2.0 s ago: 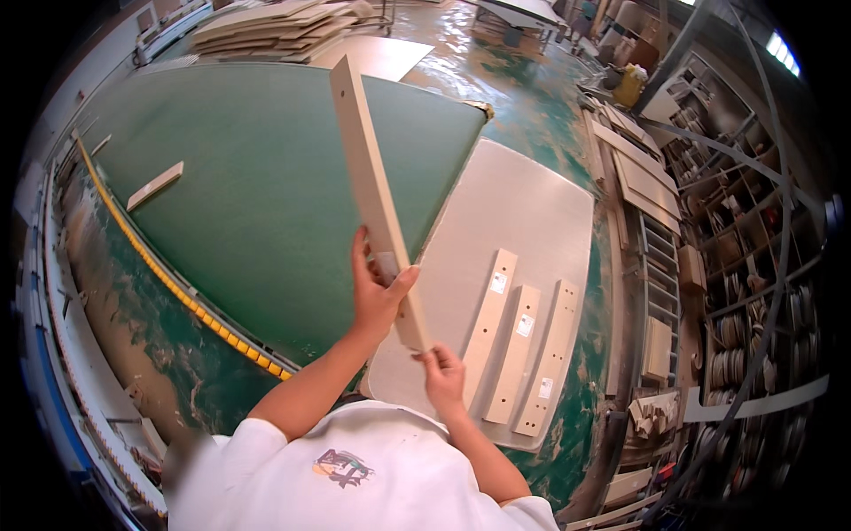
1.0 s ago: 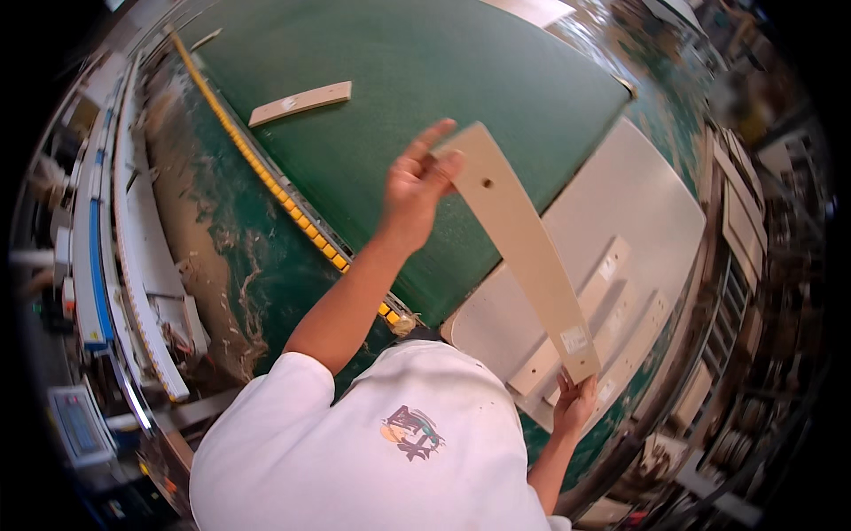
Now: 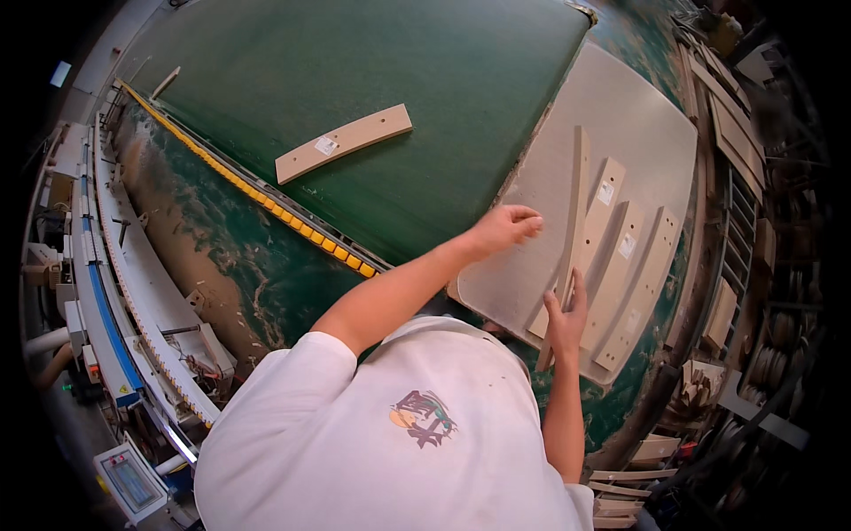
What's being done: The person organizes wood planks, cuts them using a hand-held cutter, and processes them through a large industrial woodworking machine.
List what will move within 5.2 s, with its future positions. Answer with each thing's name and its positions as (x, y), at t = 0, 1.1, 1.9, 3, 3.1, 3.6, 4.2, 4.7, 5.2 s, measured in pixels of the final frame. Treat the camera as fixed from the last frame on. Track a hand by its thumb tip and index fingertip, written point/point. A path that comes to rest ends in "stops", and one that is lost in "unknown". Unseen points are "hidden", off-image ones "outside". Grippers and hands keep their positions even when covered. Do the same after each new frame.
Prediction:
medium wood plank with tilted label: (343, 141) (525, 206) (586, 233) (621, 272) (616, 277) stops
short wood plank with two holes at each end: (165, 82) (165, 82) (165, 82) (165, 82) (165, 82) (165, 82) (320, 148) (389, 163) (506, 165)
left hand: (535, 219)/(537, 214) (488, 240)/(493, 184) (490, 225)/(499, 233) (498, 291)/(497, 285) (470, 270)/(469, 267) (417, 226)/(417, 224) (332, 177)/(330, 151) (425, 200)/(412, 165) (498, 157)/(482, 159)
right hand: (547, 294)/(573, 269) (532, 272)/(556, 252) (617, 255)/(612, 240) (624, 283)/(632, 277) (619, 294)/(631, 286) (591, 280)/(621, 273) (601, 283)/(628, 272) (556, 266)/(563, 254) (515, 272)/(505, 257)

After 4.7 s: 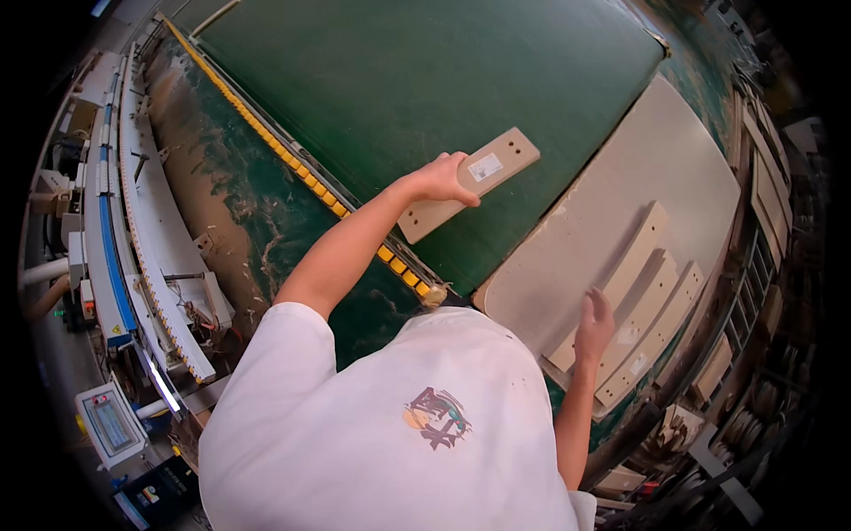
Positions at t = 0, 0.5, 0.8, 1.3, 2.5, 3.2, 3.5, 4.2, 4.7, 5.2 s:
short wood plank with two holes at each end: (469, 181) (626, 252) (641, 256) (621, 239) (472, 170) (230, 205) (244, 219) (250, 224) (226, 283) (231, 420)
long two-hole wood plank with central label: (215, 16) (215, 16) (215, 16) (215, 16) (215, 16) (215, 16) (215, 16) (272, 123) (251, 275) (237, 468)
left hand: (473, 204)/(465, 161) (565, 185)/(546, 179) (575, 183)/(550, 173) (566, 179)/(541, 169) (459, 127)/(484, 135) (209, 205)/(226, 196) (243, 225)/(255, 221) (263, 229)/(266, 224) (224, 270)/(231, 260) (221, 424)/(223, 413)
right hand: (586, 300)/(594, 289) (554, 307)/(545, 287) (565, 306)/(552, 297) (568, 297)/(545, 295) (535, 283)/(532, 319) (403, 261)/(405, 257) (428, 147)/(432, 142) (453, 137)/(444, 92) (475, 208)/(486, 208) (377, 342)/(388, 350)

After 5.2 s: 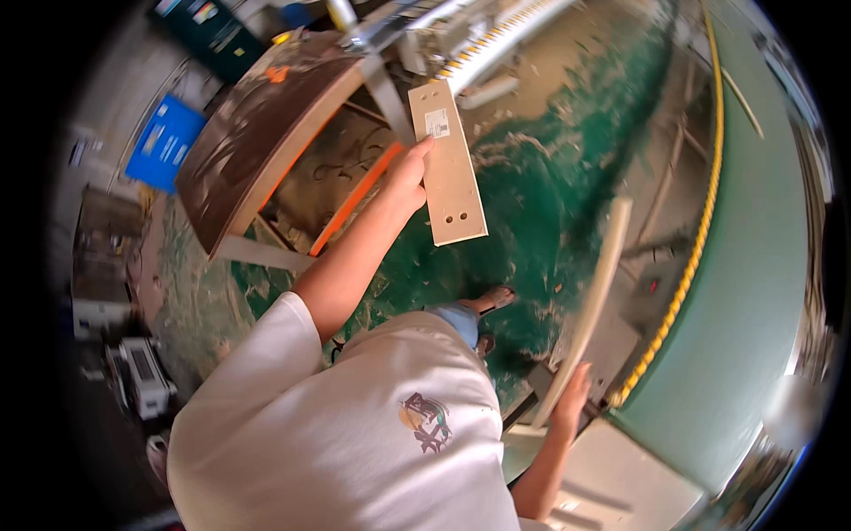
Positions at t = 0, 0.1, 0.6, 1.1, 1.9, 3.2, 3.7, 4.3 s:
short wood plank with two holes at each end: (448, 162) (388, 156) (281, 143) (271, 134) stops
long two-hole wood plank with central label: (590, 316) (515, 297) (336, 142) (272, 96) (307, 75) (271, 115) (258, 117) (290, 99)
left hand: (428, 138)/(440, 140) (364, 144)/(375, 145) (270, 146)/(273, 145) (287, 92)/(297, 94) (301, 69)/(323, 73) (290, 131)/(280, 122) (273, 108)/(262, 112) (307, 77)/(306, 71)
right hand: (586, 362)/(563, 363) (534, 344)/(523, 358) (401, 202)/(414, 215) (329, 102)/(331, 117) (346, 121)/(352, 140) (325, 135)/(345, 144) (406, 143)/(407, 156) (569, 358)/(567, 357)

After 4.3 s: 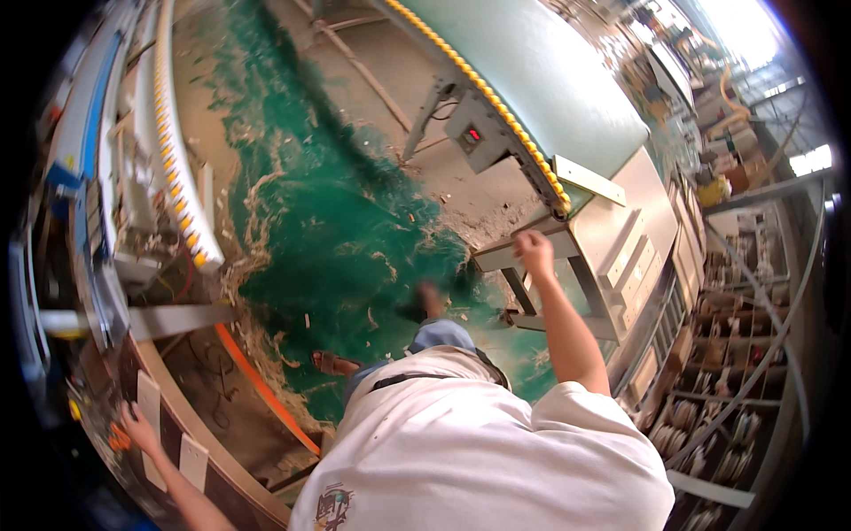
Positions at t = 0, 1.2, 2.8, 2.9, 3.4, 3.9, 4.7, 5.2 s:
long wood plank with off-center label: (589, 181) (600, 200) (640, 281) (641, 271) (641, 271) hidden hidden hidden
left hand: (132, 403)/(123, 399) (542, 190)/(533, 197) (620, 310)/(609, 309) (609, 314)/(598, 312) (456, 313)/(447, 318) (382, 391)/(388, 397) (183, 456)/(184, 460) (182, 452)/(186, 459)
right hand: (520, 235)/(517, 236) (639, 208)/(632, 204) (634, 286)/(639, 287) (628, 279)/(640, 282) (619, 269)/(634, 270) (471, 212)/(468, 192) (129, 411)/(128, 406) (129, 428)/(115, 398)

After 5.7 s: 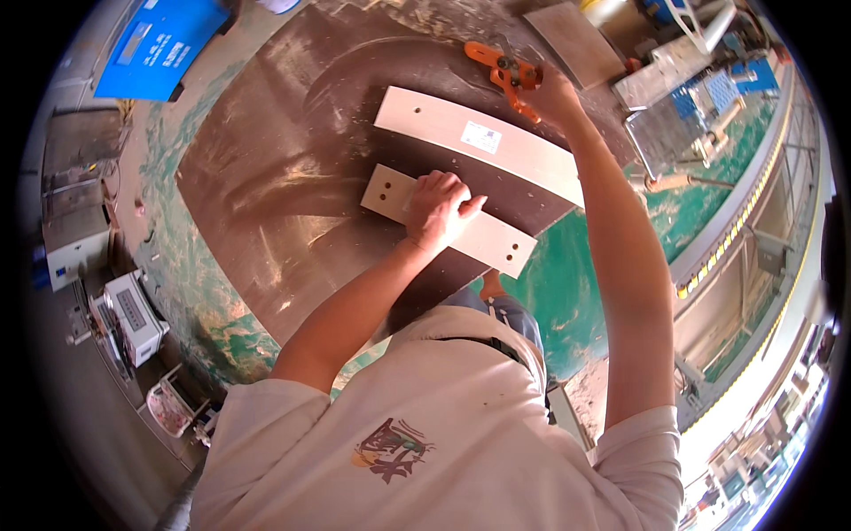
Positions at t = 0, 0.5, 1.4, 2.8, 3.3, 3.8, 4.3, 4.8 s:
short wood plank with two holes at each end: (448, 220) (485, 233) (498, 234) (501, 232) (492, 230) (488, 230) (510, 200) (447, 236)
orange hand-held cutter: (508, 73) (578, 312) (537, 302) (546, 302) (541, 298) (537, 290) (559, 310) (558, 303)
left hand: (480, 197)/(462, 201) (501, 206)/(481, 211) (483, 265)/(504, 216) (490, 250)/(519, 217) (487, 257)/(519, 216) (487, 256)/(519, 216) (501, 239)/(501, 169) (426, 245)/(421, 264)
right hand: (514, 89)/(530, 76) (568, 337)/(575, 304) (529, 311)/(534, 300) (539, 312)/(543, 297) (535, 307)/(537, 295) (532, 297)/(531, 289) (552, 314)/(547, 302) (550, 309)/(549, 297)

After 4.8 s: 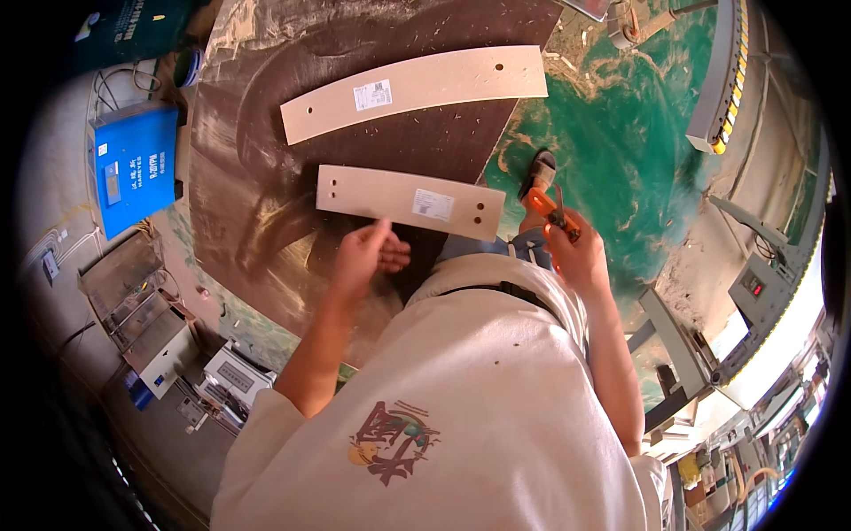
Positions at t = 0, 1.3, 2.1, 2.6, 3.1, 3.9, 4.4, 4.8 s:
short wood plank with two holes at each end: (410, 200) (399, 199) (381, 204) stops
long two-hole wood plank with central label: (412, 85) (412, 85) (425, 109) (426, 110) (427, 109) (431, 95) stops
orange hand-held cutter: (558, 219) (559, 230) (554, 163) (552, 169) (546, 176) (557, 158) stops
left hand: (389, 221)/(400, 238) (431, 221)/(434, 171) (485, 132)/(485, 78) (484, 132)/(484, 80) (485, 137)/(487, 81) (493, 109)/(495, 64) (498, 125)/(492, 65) (498, 123)/(490, 64)
right hand: (557, 227)/(554, 213) (558, 241)/(561, 223) (557, 172)/(554, 162) (556, 176)/(553, 169) (551, 180)/(546, 172) (561, 164)/(556, 154) (561, 169)/(559, 160) (558, 166)/(557, 163)

